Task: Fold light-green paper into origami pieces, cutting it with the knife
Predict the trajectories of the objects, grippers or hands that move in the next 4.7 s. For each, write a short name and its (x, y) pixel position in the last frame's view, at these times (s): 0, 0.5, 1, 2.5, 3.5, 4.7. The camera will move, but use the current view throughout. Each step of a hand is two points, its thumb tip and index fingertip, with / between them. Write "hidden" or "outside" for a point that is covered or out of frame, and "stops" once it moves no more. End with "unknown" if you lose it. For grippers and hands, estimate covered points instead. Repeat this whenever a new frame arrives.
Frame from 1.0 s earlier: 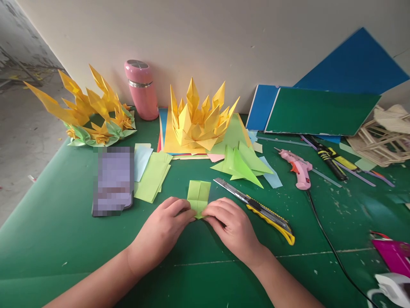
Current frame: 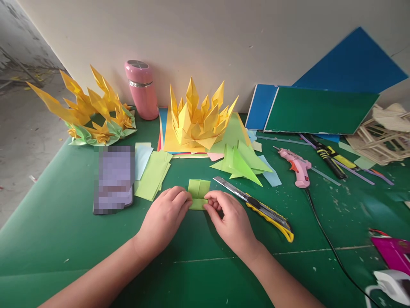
left hand: (189, 198)/(190, 204) (189, 198)/(189, 204) (190, 204)/(193, 208) (191, 213)/(190, 215) (183, 203)/(197, 203) (186, 204)/(198, 203)
right hand: (208, 202)/(203, 202) (207, 202)/(202, 204) (206, 206)/(198, 208) (208, 210)/(195, 209) (202, 216)/(185, 213) (202, 220)/(186, 217)

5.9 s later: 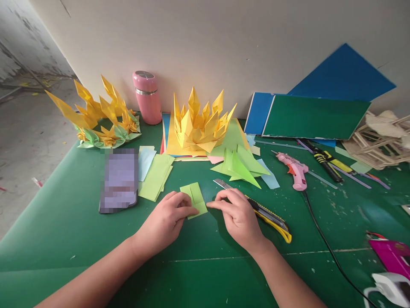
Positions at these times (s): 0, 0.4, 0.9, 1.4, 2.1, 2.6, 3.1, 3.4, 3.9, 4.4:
light-green folded origami paper: (194, 199) (198, 201) (206, 206) (202, 207) stops
left hand: (182, 208)/(201, 213) (193, 219)/(203, 222) (187, 212)/(201, 220) (192, 210)/(196, 210) (200, 223)/(198, 219) (198, 218)/(193, 219) (195, 208)/(190, 216) (196, 209)/(192, 215) (196, 206)/(198, 209) (197, 208)/(201, 211)
right hand: (222, 201)/(204, 204) (212, 204)/(204, 182) (212, 208)/(210, 179) (210, 224)/(203, 206) (207, 216)/(201, 219) (207, 210)/(207, 219) (208, 209)/(213, 218) (208, 207)/(212, 215) stops

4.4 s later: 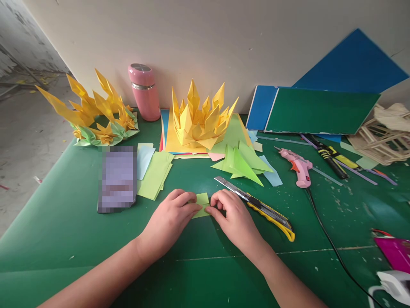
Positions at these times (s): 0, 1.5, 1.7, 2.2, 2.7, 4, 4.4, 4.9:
light-green folded origami paper: (201, 205) (201, 207) (200, 206) (198, 208) (190, 202) (185, 203) (188, 206) (190, 208)
left hand: (197, 207)/(201, 210) (195, 203)/(201, 209) (193, 204)/(201, 209) (193, 205)/(196, 212) (188, 201)/(188, 194) (179, 199)/(177, 188) (184, 201)/(180, 188) (187, 204)/(187, 196)
right hand: (209, 205)/(213, 211) (200, 211)/(203, 210) (213, 208)/(212, 206) (205, 201)/(192, 191) (199, 205)/(194, 192) (203, 203)/(193, 196) (201, 204)/(195, 205) (198, 199)/(198, 200)

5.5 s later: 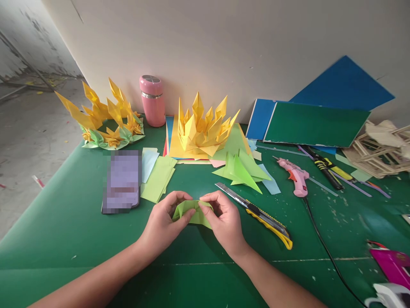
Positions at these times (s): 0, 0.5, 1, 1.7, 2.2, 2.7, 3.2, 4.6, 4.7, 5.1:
light-green folded origami paper: (193, 212) (193, 212) (193, 213) (193, 213) (193, 213) (192, 212) (186, 201) (182, 203) stops
left hand: (191, 208)/(191, 202) (192, 209)/(192, 204) (190, 209)/(191, 204) (195, 210)/(192, 214) (193, 209)/(189, 217) (191, 205)/(182, 215) (190, 197)/(179, 204) (191, 196)/(187, 195) (192, 197)/(187, 195) (194, 204)/(188, 198)
right hand: (201, 203)/(201, 204) (201, 203)/(201, 204) (201, 205)/(200, 206) (202, 205)/(201, 207) (200, 207)/(200, 203) (202, 206)/(208, 195) (198, 206)/(199, 195) (199, 213)/(191, 218) stops

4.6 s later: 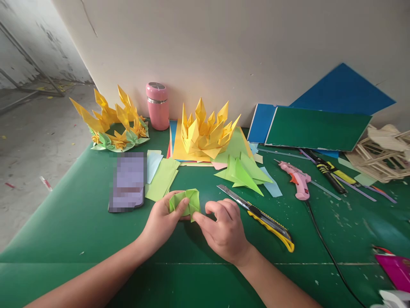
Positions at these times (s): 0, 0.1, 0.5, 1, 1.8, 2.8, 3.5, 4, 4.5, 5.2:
light-green folded origami paper: (186, 203) (186, 203) (187, 203) (188, 204) (189, 204) (189, 206) (190, 219) (192, 213) (192, 214) (193, 217)
left hand: (195, 196)/(190, 195) (195, 197)/(190, 196) (198, 204)/(191, 198) (198, 205)/(193, 200) (198, 202)/(191, 195) (202, 210)/(193, 203) (200, 204)/(189, 210) (200, 207)/(197, 202) (201, 207)/(197, 204) (200, 211)/(195, 204)
right hand: (202, 213)/(194, 217) (203, 214)/(194, 218) (203, 214)/(193, 217) (205, 214)/(194, 219) (204, 211)/(198, 216) (198, 207)/(205, 218) (198, 213)/(211, 224) (202, 206)/(212, 220) (201, 206)/(211, 222) (200, 206)/(203, 219)

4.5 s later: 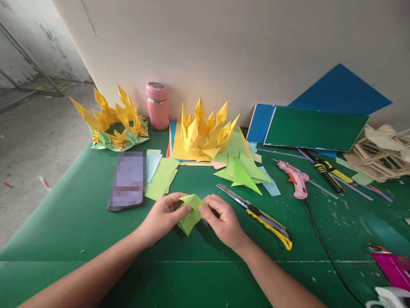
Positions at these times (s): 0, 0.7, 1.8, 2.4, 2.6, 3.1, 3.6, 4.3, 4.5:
light-green folded origami paper: (191, 213) (192, 216) (191, 222) (194, 220) (194, 217) (193, 219) (194, 215) stops
left hand: (199, 206)/(196, 203) (199, 209)/(194, 203) (198, 205)/(195, 212) (200, 216)/(199, 205) (196, 211)/(196, 200) (193, 211)/(193, 204) (193, 206)/(189, 195) (195, 208)/(189, 196) (195, 209)/(189, 196)
right hand: (199, 205)/(209, 220) (199, 205)/(202, 217) (198, 210)/(211, 221) (201, 202)/(209, 219) (201, 202)/(210, 220) (207, 205)/(199, 205) (203, 211)/(201, 215) (201, 206)/(201, 211) (201, 205)/(201, 211)

